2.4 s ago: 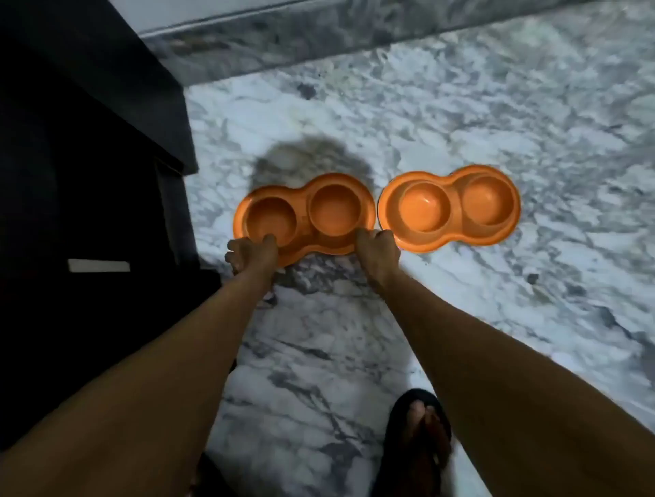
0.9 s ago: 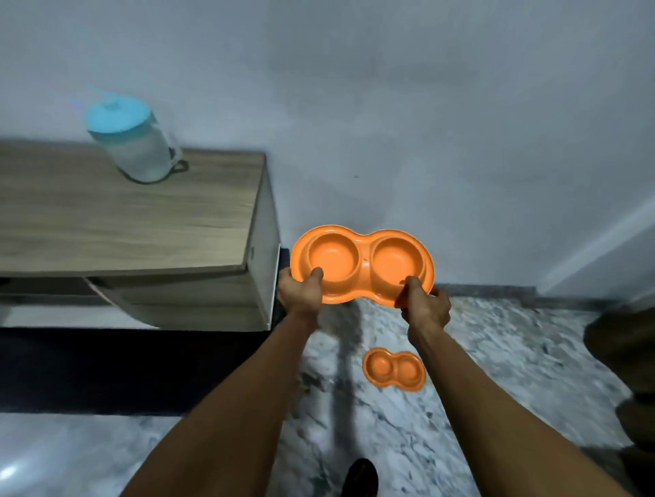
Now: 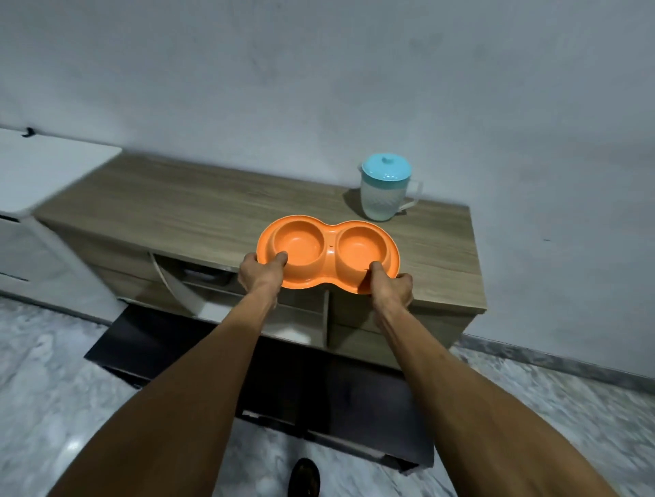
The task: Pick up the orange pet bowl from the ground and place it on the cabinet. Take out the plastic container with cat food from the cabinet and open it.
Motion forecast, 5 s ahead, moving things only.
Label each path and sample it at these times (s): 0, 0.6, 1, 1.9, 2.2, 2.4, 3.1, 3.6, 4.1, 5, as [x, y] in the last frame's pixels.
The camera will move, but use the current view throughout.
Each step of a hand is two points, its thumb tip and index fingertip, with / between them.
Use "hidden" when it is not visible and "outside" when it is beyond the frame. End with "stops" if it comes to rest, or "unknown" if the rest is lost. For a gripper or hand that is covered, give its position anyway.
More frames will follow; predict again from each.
orange double pet bowl: [330, 252] [294, 220] [294, 228] stops
clear plastic cat food container: [205, 276] [205, 276] [205, 276] [205, 276] [205, 276] [205, 276] [205, 279] [158, 304] [146, 251] [202, 205]
clip-on container lid with sticker: hidden hidden hidden [197, 269] [197, 269] [197, 269] [199, 270] [150, 290] [135, 233] [196, 189]
left hand: [284, 250]/[265, 255] [262, 213]/[252, 223] [266, 220]/[256, 239] [151, 270]/[153, 275] [155, 288]/[161, 290] [170, 277]/[177, 278] [181, 271]/[187, 275] [130, 297]/[140, 304] [116, 238]/[124, 250] [180, 200]/[185, 202]
right hand: [376, 261]/[392, 274] [326, 222]/[343, 240] [321, 226]/[333, 250] [249, 293]/[251, 297] [230, 307]/[226, 311] [229, 296]/[226, 298] [220, 273]/[228, 273] [180, 294]/[181, 291] [174, 243]/[173, 240] [219, 201]/[220, 200]

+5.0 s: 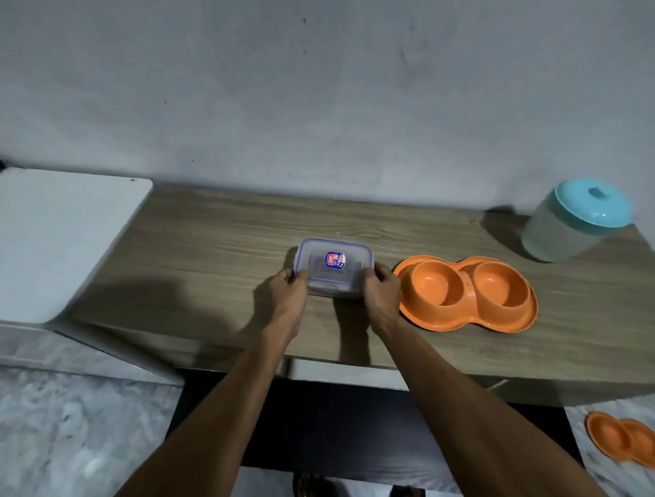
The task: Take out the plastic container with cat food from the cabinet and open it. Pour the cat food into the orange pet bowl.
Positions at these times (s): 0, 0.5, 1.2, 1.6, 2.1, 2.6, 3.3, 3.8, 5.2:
clear plastic cat food container: [334, 277] [335, 276] [336, 276] [334, 275] [334, 277] [334, 281] [333, 276] [334, 268] [387, 241]
clip-on container lid with sticker: [335, 261] [335, 263] [337, 265] [337, 263] [338, 264] [336, 264] [333, 258] [350, 206] [340, 225]
left hand: [304, 274]/[308, 275] [296, 226]/[296, 246] [297, 229]/[296, 247] [315, 257]/[287, 268] [330, 275]/[302, 280] [329, 276]/[303, 269] [311, 260]/[307, 266] [302, 273]/[303, 273] [302, 261]/[311, 285]
right hand: [365, 272]/[357, 265] [376, 239]/[373, 252] [374, 238]/[369, 255] [347, 226]/[355, 229] [318, 233]/[325, 244] [318, 226]/[329, 239] [370, 252]/[372, 256] [384, 202]/[388, 203] [418, 239]/[417, 241]

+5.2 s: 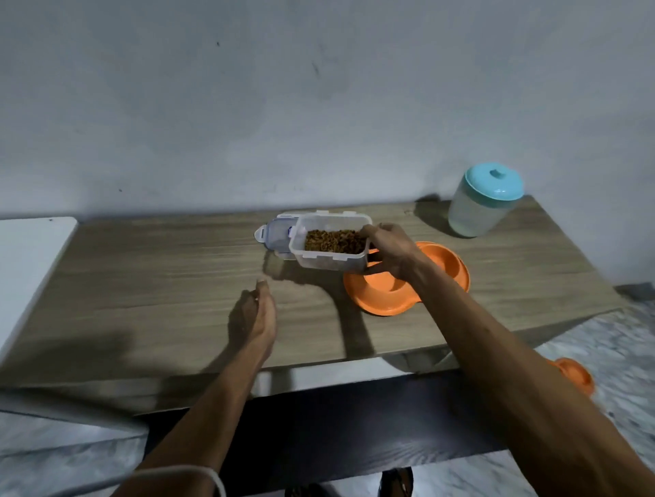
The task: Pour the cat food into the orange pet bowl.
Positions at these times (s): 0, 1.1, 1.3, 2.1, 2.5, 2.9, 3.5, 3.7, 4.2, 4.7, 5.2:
clear plastic cat food container: [332, 242] [430, 243] [425, 243] [423, 247] [423, 247] [422, 248] [427, 241] [436, 239] [399, 213] [371, 221] [371, 221]
left hand: [255, 275]/[268, 297] [375, 303]/[357, 276] [375, 304]/[356, 275] [373, 303]/[356, 274] [374, 303]/[356, 273] [373, 303]/[356, 275] [375, 304]/[357, 274] [375, 304]/[356, 274] [375, 303]/[355, 275] [371, 311]/[347, 275] [382, 299]/[355, 261]
right hand: [359, 235]/[359, 237] [432, 242]/[458, 240] [427, 246]/[451, 241] [424, 249]/[449, 242] [425, 250]/[450, 243] [423, 250]/[448, 244] [439, 237]/[460, 239] [464, 233]/[474, 235] [426, 206]/[425, 210] [394, 207]/[398, 212] [422, 210]/[417, 219]

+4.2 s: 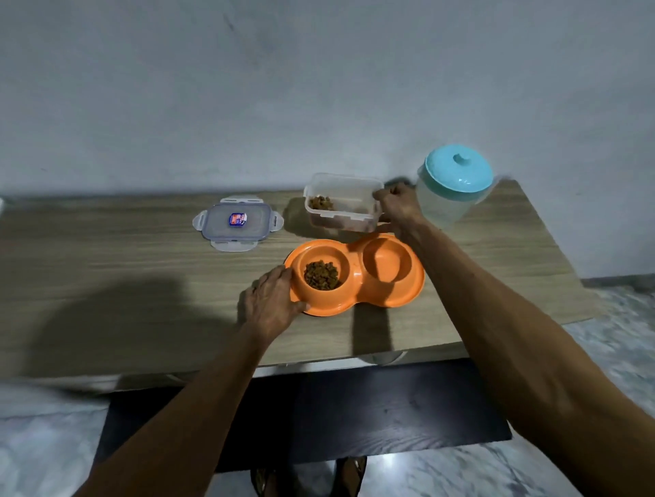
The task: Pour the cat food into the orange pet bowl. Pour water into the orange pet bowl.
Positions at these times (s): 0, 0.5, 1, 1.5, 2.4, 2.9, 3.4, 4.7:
clear plastic cat food container: [344, 203] [320, 209] stops
water pitcher with blue lid: [452, 184] [452, 184] [452, 184] [452, 184] [455, 186] [458, 191] [461, 207] [459, 220]
left hand: [310, 304]/[294, 270] [307, 311]/[286, 271] [315, 301]/[291, 257] [403, 290]/[366, 238] [416, 295]/[361, 252] [412, 292]/[358, 251] [408, 289]/[359, 244] [409, 289]/[359, 243]
right hand: [374, 195]/[375, 200] [345, 194]/[350, 199] [374, 199]/[370, 209] [490, 219]/[480, 230] [480, 172]/[483, 179] [486, 175]/[487, 180] [491, 184]/[492, 191] [487, 192]/[496, 201]

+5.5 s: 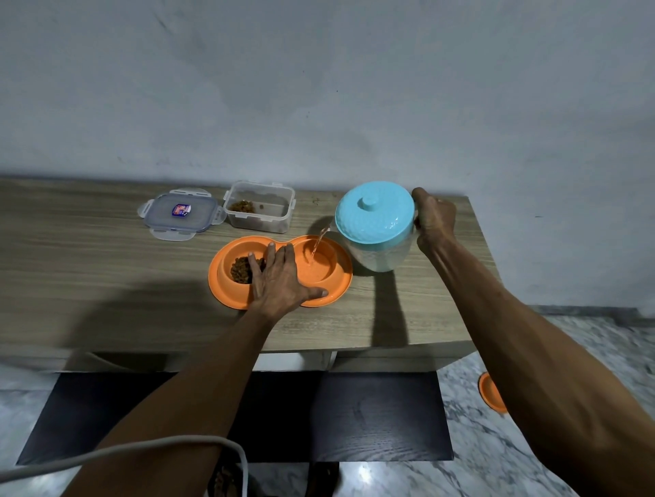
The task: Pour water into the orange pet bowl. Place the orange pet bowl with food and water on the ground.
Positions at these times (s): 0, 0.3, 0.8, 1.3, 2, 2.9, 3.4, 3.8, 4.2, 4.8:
water pitcher with blue lid: [377, 224] [377, 224] [378, 223] [377, 223] [378, 224] [373, 225] [378, 207] [376, 202] [377, 207] [375, 210]
left hand: [327, 290]/[288, 241] [327, 290]/[289, 241] [327, 290]/[288, 241] [327, 290]/[288, 241] [327, 290]/[289, 241] [327, 290]/[288, 241] [327, 290]/[288, 241] [327, 289]/[288, 242] [326, 291]/[287, 243] [257, 249]/[221, 243]
right hand: [409, 198]/[418, 208] [410, 198]/[421, 208] [410, 197]/[418, 204] [411, 196]/[421, 205] [410, 196]/[420, 204] [406, 197]/[411, 206] [409, 191]/[415, 194] [407, 189]/[413, 192] [406, 193]/[410, 200] [391, 244]/[381, 257]

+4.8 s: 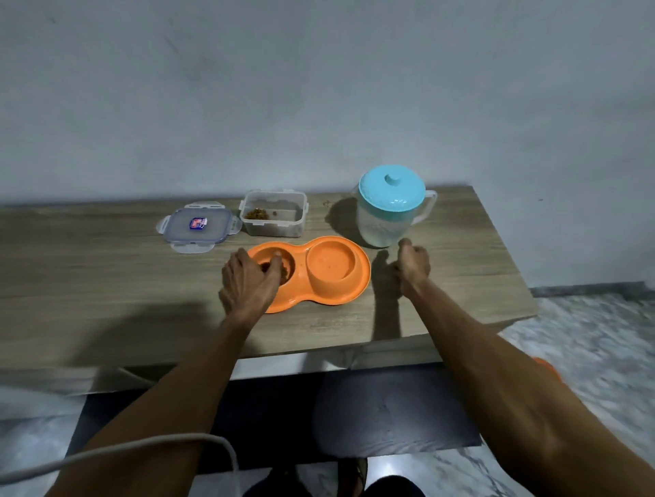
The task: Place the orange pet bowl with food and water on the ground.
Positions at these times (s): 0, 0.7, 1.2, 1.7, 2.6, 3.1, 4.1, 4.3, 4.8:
orange double pet bowl: [302, 273] [298, 276] [383, 303] [615, 386] outside [552, 323] [470, 348] stops
left hand: [277, 253]/[240, 251] [256, 273]/[239, 286] [338, 289]/[316, 290] [552, 357]/[509, 352] [642, 316]/[603, 320] [519, 322]/[516, 327] [448, 348]/[443, 351] [447, 349]/[448, 352] [488, 355]/[470, 362]
right hand: [404, 238]/[395, 252] [351, 264]/[365, 276] [446, 304]/[454, 320] outside outside [582, 323]/[582, 326] [488, 346]/[494, 352] [486, 346]/[492, 352] [528, 349]/[529, 351]

